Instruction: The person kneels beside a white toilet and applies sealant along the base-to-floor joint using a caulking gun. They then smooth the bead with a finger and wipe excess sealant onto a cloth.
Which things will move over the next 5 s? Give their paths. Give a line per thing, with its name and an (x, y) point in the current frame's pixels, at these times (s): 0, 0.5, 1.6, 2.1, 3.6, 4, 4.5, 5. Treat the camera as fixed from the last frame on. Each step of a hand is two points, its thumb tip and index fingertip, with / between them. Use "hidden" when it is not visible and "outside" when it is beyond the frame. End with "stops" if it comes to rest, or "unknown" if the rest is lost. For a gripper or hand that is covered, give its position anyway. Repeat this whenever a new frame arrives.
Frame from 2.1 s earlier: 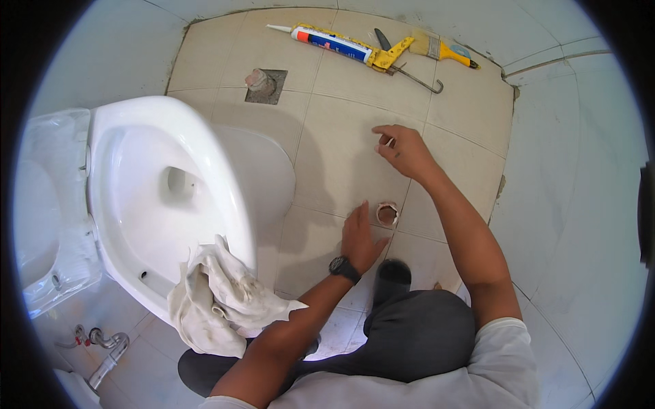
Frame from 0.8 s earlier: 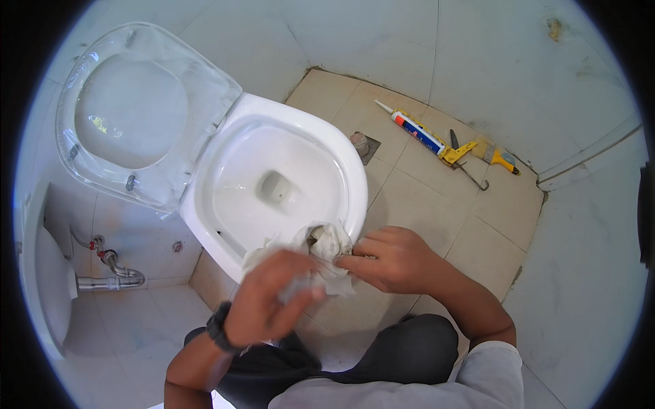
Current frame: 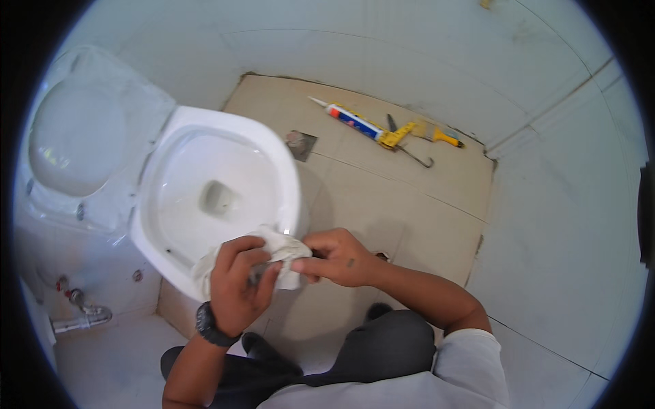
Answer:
yellow caulking gun with sealant tube: (370, 131) (370, 131) (397, 181) (455, 221) (246, 358) (197, 333) (218, 335) (227, 333)
short plastic pipe ring: (381, 257) (381, 257) (381, 257) (379, 261) (213, 311) (194, 320) (179, 320) (178, 319)
white cloth rag: (268, 256) (256, 262) (258, 273) stops
left hand: (273, 263)/(266, 252) (265, 276)/(271, 254) (282, 325)/(281, 315) (377, 274)/(370, 244) (227, 311)/(214, 303) (210, 320)/(194, 310) (197, 323)/(178, 307) (195, 322)/(180, 305)
right hand: (297, 273)/(300, 264) (353, 178)/(357, 182) (391, 196)/(400, 177) (445, 248)/(458, 207) outside/(272, 345) (200, 367)/(221, 328) (225, 373)/(237, 317) (239, 369)/(252, 312)

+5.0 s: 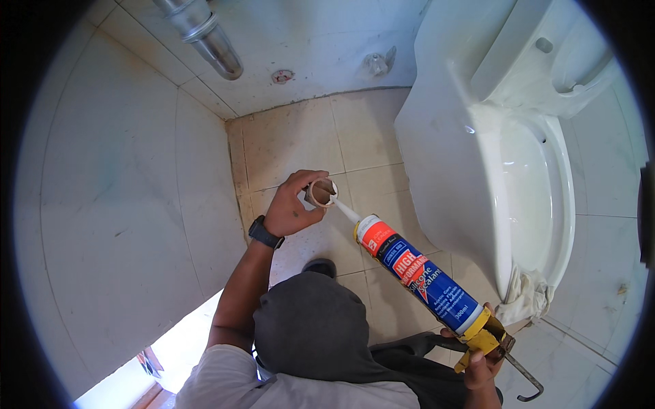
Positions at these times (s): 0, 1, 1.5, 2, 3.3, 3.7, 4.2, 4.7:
yellow caulking gun with sealant tube: (447, 301) (458, 290) (456, 287) (458, 300) (444, 299) (451, 282) (452, 282) (456, 289)
short plastic pipe ring: (322, 192) (324, 190) (323, 193) (316, 195) (321, 191) (322, 184) (318, 180) (303, 178)
left hand: (321, 209)/(327, 176) (324, 208)/(325, 172) (320, 209)/(325, 177) (313, 213)/(317, 180) (317, 208)/(319, 175) (325, 201)/(312, 171) (324, 196)/(304, 170) (314, 189)/(289, 168)
right hand: (475, 354)/(483, 303) (489, 333)/(472, 306) (492, 326)/(468, 308) (487, 345)/(474, 313) (469, 349)/(480, 301) (482, 324)/(464, 299) (487, 319)/(462, 304) (493, 325)/(460, 318)

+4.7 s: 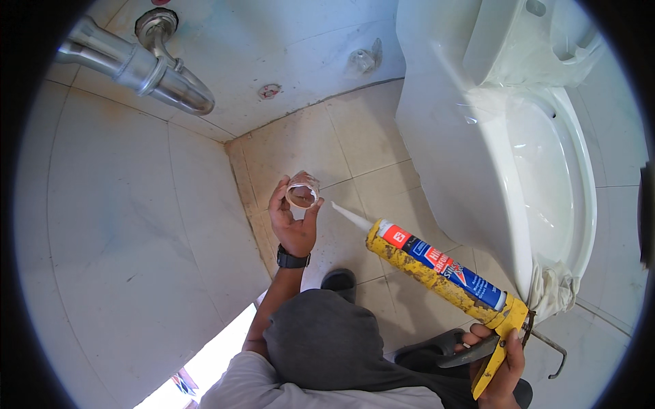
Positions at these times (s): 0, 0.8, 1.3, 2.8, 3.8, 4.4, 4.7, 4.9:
yellow caulking gun with sealant tube: (478, 292) (431, 240) (404, 253) (383, 232) (376, 236) stops
left hand: (318, 202)/(288, 185) (311, 214)/(283, 202) (350, 190)/(345, 199) (400, 178)/(397, 187) (401, 187)/(395, 194) (402, 186)/(396, 197) stops
right hand: (519, 327)/(484, 322) (438, 294)/(465, 251) (425, 308)/(426, 268) (402, 284)/(405, 267) (386, 288)/(396, 281) stops

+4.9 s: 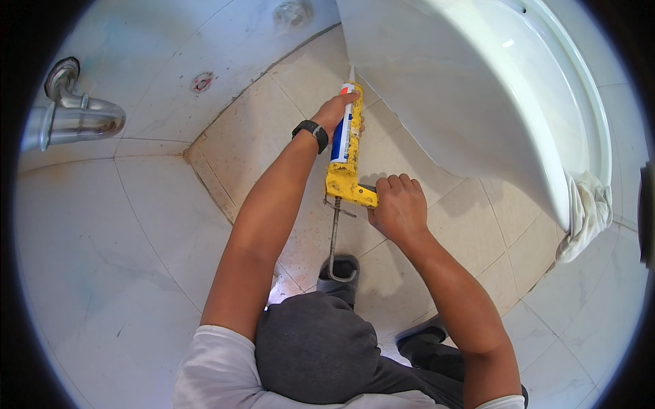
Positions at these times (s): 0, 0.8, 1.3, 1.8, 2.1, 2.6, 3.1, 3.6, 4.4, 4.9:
yellow caulking gun with sealant tube: (345, 148) (348, 155) (350, 156) (352, 157) (355, 161) (356, 161) (359, 165) (360, 167) (366, 174) (367, 178)
left hand: (358, 92)/(360, 109) (359, 97)/(363, 115) (362, 100)/(366, 118) (364, 101)/(370, 119) (364, 104)/(371, 122) (365, 107)/(373, 124) (367, 111)/(374, 127) (368, 113)/(375, 131) (370, 118)/(379, 137) (372, 122)/(381, 140)
right hand: (377, 204)/(383, 195) (384, 209)/(389, 201) (389, 205)/(391, 202) (393, 211)/(396, 203) (393, 214)/(398, 205) (395, 208)/(399, 205) (397, 216)/(401, 208) (399, 214)/(402, 210) (404, 225)/(406, 213) (405, 224)/(407, 214)

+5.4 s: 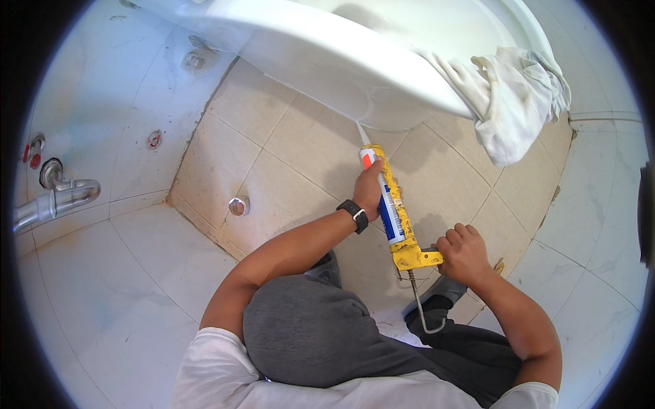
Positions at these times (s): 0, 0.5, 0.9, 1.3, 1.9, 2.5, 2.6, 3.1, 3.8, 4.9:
yellow caulking gun with sealant tube: (395, 222) (392, 220) (384, 209) (388, 208) (386, 204) (388, 202) (390, 202) (395, 199) (396, 194) (392, 184)
left hand: (378, 156)/(390, 173) (376, 156)/(388, 173) (371, 150)/(378, 170) (367, 145)/(382, 164) (368, 141)/(380, 158) (368, 140)/(379, 156) (366, 139)/(379, 155) (363, 138)/(380, 153) (360, 135)/(379, 147) (356, 128)/(372, 135)
right hand: (443, 258)/(447, 251) (438, 251)/(435, 233) (434, 247)/(434, 236) (436, 240)/(437, 232) (434, 236)/(435, 227) (439, 233)/(440, 225) (441, 232)/(442, 224) (447, 223)/(447, 216) (452, 217)/(451, 211) (450, 207)/(445, 198)

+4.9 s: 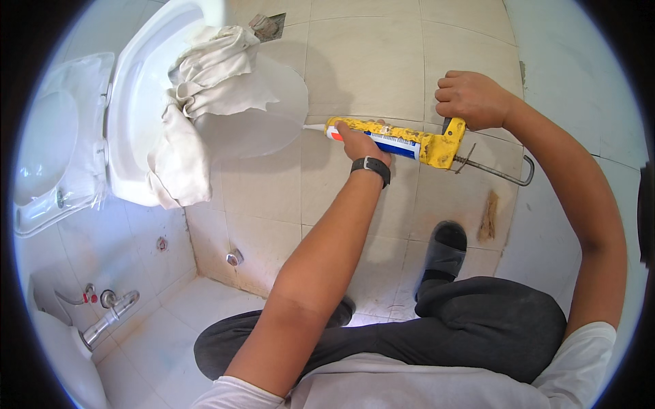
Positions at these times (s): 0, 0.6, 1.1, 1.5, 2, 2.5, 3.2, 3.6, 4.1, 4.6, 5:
yellow caulking gun with sealant tube: (402, 142) (414, 76) (395, 80) (388, 76) (389, 71) (383, 71) (383, 71) (384, 75) (395, 78) (400, 81) (397, 88)
left hand: (336, 122)/(356, 121) (360, 46)/(376, 53) (345, 69)/(360, 79) (340, 67)/(353, 76) unknown
right hand: (464, 118)/(451, 113) (460, 136)/(456, 107) (435, 110)/(424, 109) (427, 102)/(416, 106) (424, 98)/(414, 103) (418, 97)/(421, 111) (419, 96)/(425, 113) (420, 100)/(425, 119) (427, 111)/(427, 128) (427, 116)/(427, 134) (422, 121)/(414, 139)

